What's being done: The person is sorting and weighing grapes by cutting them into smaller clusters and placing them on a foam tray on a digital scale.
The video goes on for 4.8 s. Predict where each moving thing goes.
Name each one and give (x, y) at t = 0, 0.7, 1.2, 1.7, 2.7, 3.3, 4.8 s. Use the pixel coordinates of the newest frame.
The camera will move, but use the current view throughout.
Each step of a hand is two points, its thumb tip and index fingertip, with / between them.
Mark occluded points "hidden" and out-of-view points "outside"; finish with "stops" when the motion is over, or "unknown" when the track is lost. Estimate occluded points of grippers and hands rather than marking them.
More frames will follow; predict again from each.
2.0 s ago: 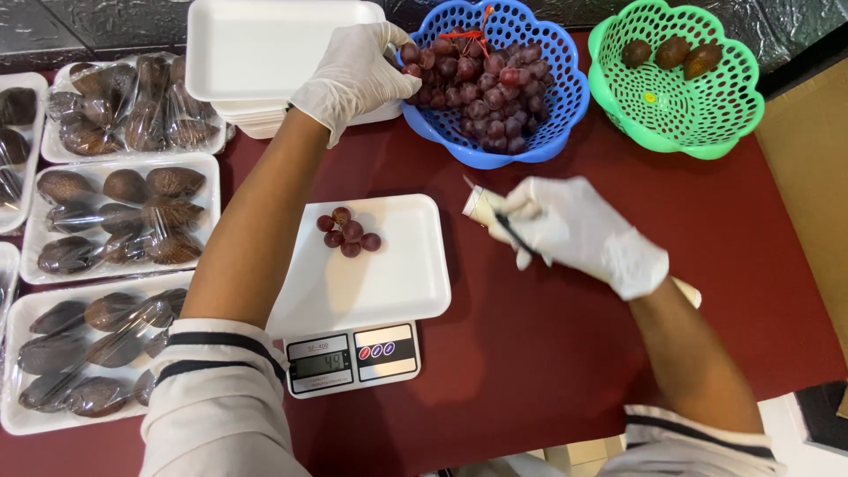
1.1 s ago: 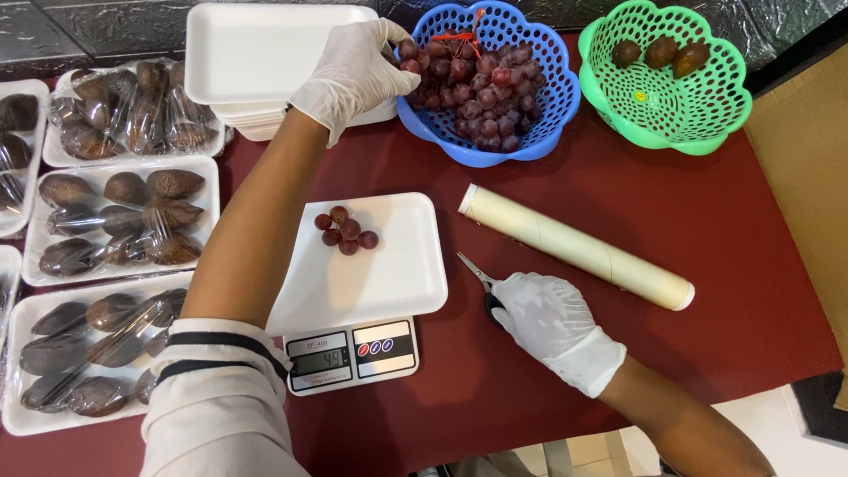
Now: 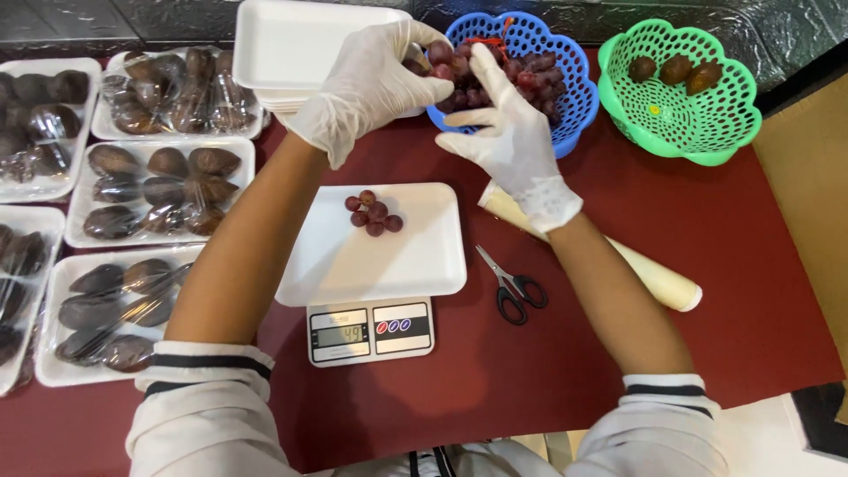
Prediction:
small red grape cluster: (444, 62) (379, 204) (380, 250) stops
left hand: (441, 84)/(446, 57) (405, 238)/(393, 203) (405, 281)/(388, 236) (389, 277)/(379, 232) (388, 272)/(369, 223) (401, 270)/(380, 217) (413, 174)/(397, 142)
right hand: (444, 145)/(481, 47) (394, 244)/(401, 186) (395, 283)/(393, 236) (394, 281)/(393, 232) (387, 284)/(385, 232) (387, 281)/(381, 231) (513, 311)/(518, 284)

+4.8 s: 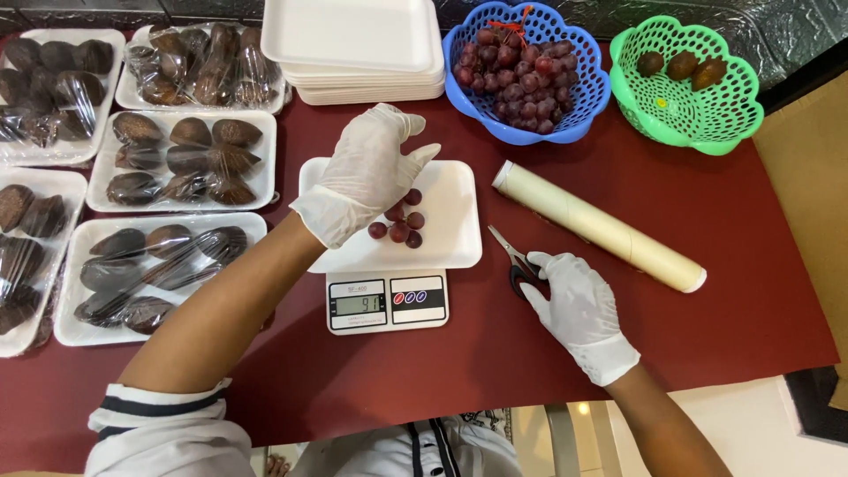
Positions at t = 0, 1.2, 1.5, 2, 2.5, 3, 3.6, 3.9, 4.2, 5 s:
black-handled scissors: (518, 264) (530, 243) (537, 236) (536, 55) (502, 55) (500, 54) (496, 51) (497, 59) (498, 61) (524, 82)
left hand: (438, 146)/(422, 116) (467, 72)/(444, 67) (473, 89)/(450, 62) (481, 97)/(454, 59) (481, 95)/(463, 62) (475, 104)/(464, 57) (477, 102)/(462, 66) (474, 99)/(460, 67) (476, 103)/(460, 68) (473, 89)/(464, 62)
right hand: (526, 288)/(532, 262) (544, 279)/(542, 255) (554, 286)/(541, 270) (528, 124)/(521, 107) (502, 86)/(510, 92) (487, 71)/(520, 81) (478, 63)/(513, 64) (500, 77)/(515, 81) (494, 79)/(516, 81) (519, 113)/(531, 121)

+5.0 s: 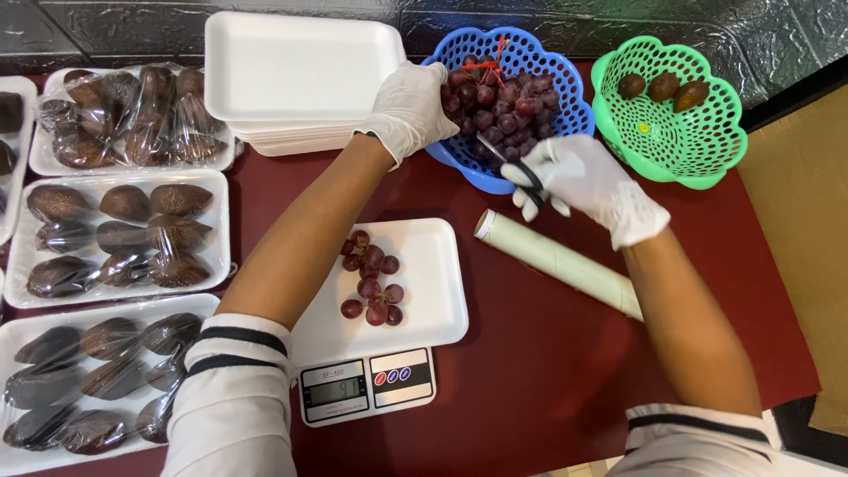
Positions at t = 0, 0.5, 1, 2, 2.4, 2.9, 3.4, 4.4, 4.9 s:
black-handled scissors: (514, 168) (541, 308) (529, 338) (527, 340) (527, 345) (525, 395) stops
small red grape cluster: (450, 101) (454, 102) (453, 99) (425, 157) (413, 210) (347, 319) (284, 321) (295, 317) (295, 313)
left hand: (450, 126)/(438, 97) (451, 127)/(437, 96) (449, 127)/(436, 96) (429, 181)/(411, 140) (415, 223)/(397, 174) (375, 312)/(347, 246) (320, 331)/(286, 264) (328, 334)/(299, 290) (329, 328)/(297, 266)
right hand: (505, 175)/(518, 186) (542, 330)/(543, 311) (537, 365)/(558, 360) (538, 366)/(549, 369) (538, 372)/(545, 358) (457, 323)/(444, 223) (326, 296)/(305, 243) (326, 284)/(312, 261) (330, 290)/(316, 267)

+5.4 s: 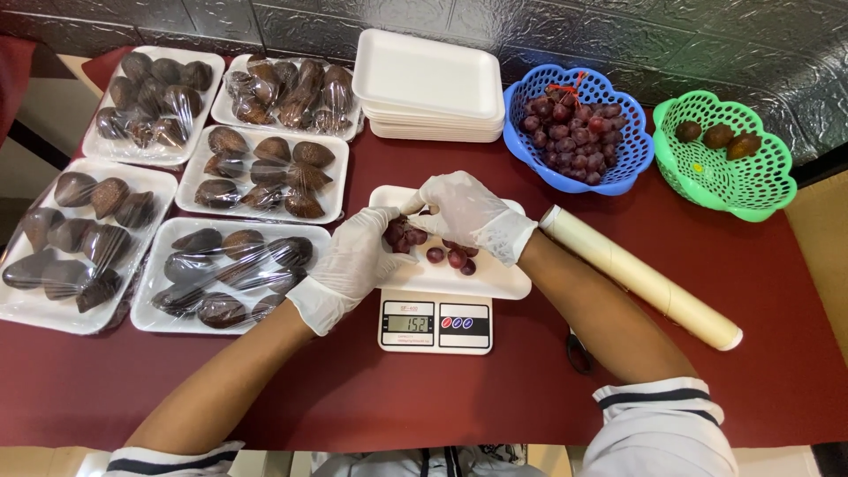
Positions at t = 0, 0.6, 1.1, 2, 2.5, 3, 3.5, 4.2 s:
black-handled scissors: (575, 347) (575, 347) (575, 347) (575, 347) (575, 347) (575, 347) (594, 336) (625, 332)
small red grape cluster: (401, 235) (405, 235) (403, 234) (415, 235) (421, 229) stops
left hand: (420, 263)/(409, 215) (423, 262)/(407, 206) (424, 260)/(413, 208) (435, 266)/(425, 195) (473, 259)/(480, 233) (481, 257)/(473, 249) (490, 256)/(483, 211) (534, 136)/(515, 129)
right hand: (414, 225)/(405, 211) (410, 225)/(409, 214) (415, 223)/(410, 213) (509, 207)/(504, 179) (589, 348)/(598, 323) (580, 357)/(595, 322) (584, 354)/(597, 338) (619, 349)/(591, 308)

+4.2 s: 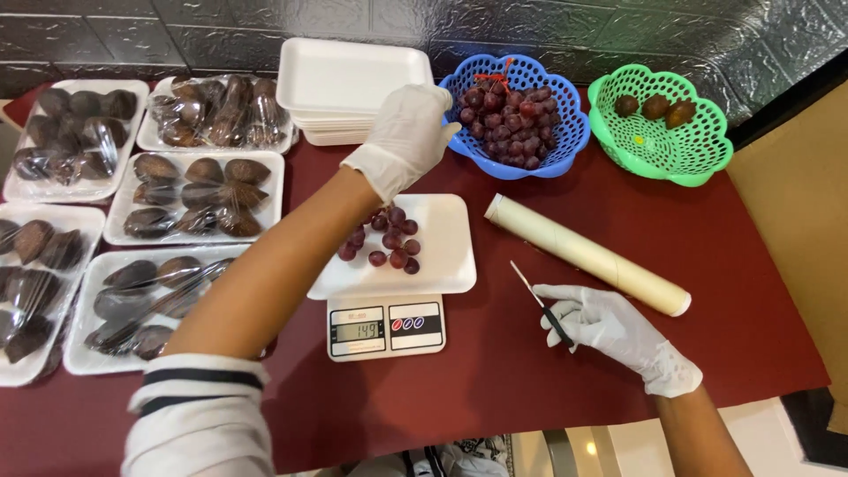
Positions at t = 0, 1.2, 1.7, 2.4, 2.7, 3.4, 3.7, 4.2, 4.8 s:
black-handled scissors: (546, 311) (538, 109) (524, 106) (496, 113) (511, 101) (502, 106) (498, 111) stops
left hand: (458, 126)/(438, 121) (484, 103)/(479, 82) (478, 96)/(479, 55) (476, 105)/(480, 70) (473, 98)/(482, 73) (475, 97)/(482, 65) (478, 96)/(481, 65) (475, 97)/(482, 71) (478, 95)/(483, 77)
right hand: (561, 329)/(535, 291) (537, 122)/(523, 138) (519, 107)/(509, 130) (494, 125)/(486, 135) (507, 98)/(501, 125) (497, 100)/(492, 125) (493, 108)/(493, 121) (491, 106)/(491, 127) (489, 116)/(494, 131)

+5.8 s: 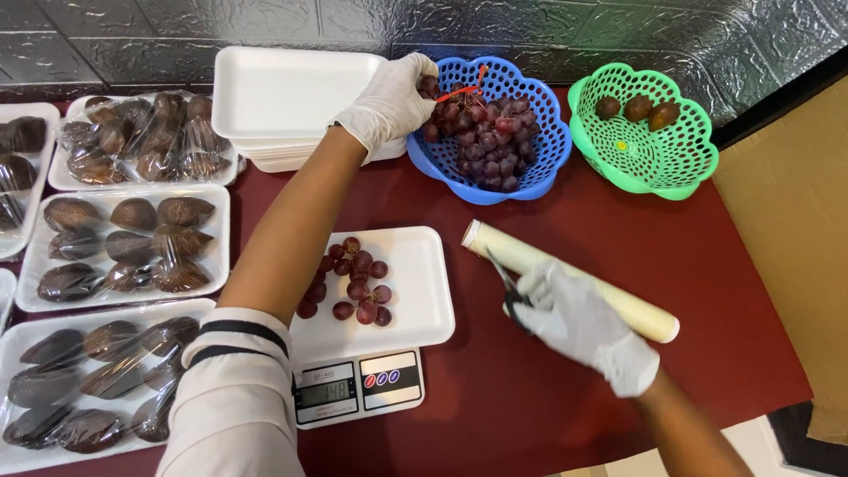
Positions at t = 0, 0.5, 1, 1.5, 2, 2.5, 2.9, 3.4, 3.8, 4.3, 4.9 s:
black-handled scissors: (510, 290) (513, 320) (512, 320) (505, 328) stops
small red grape cluster: (429, 99) (428, 99) (417, 97) (399, 106) (380, 200) (294, 293) (291, 323) (305, 313) stops
left hand: (438, 103)/(439, 76) (439, 102)/(437, 77) (416, 104)/(426, 78) (398, 110)/(406, 76) (380, 203)/(385, 160) (303, 309)/(288, 243) (305, 360)/(283, 296) (308, 342)/(295, 289) (304, 340)/(292, 290) (300, 339)/(288, 304) (302, 337)/(294, 306)
right hand: (515, 309)/(527, 298) (524, 339)/(533, 337) (526, 341)/(533, 343) (512, 301)/(526, 293) (384, 275)/(382, 178) (320, 332)/(307, 266) (332, 342)/(313, 301) (333, 342)/(307, 297) (320, 342)/(294, 294) (322, 338)/(313, 305) (323, 328)/(320, 309)

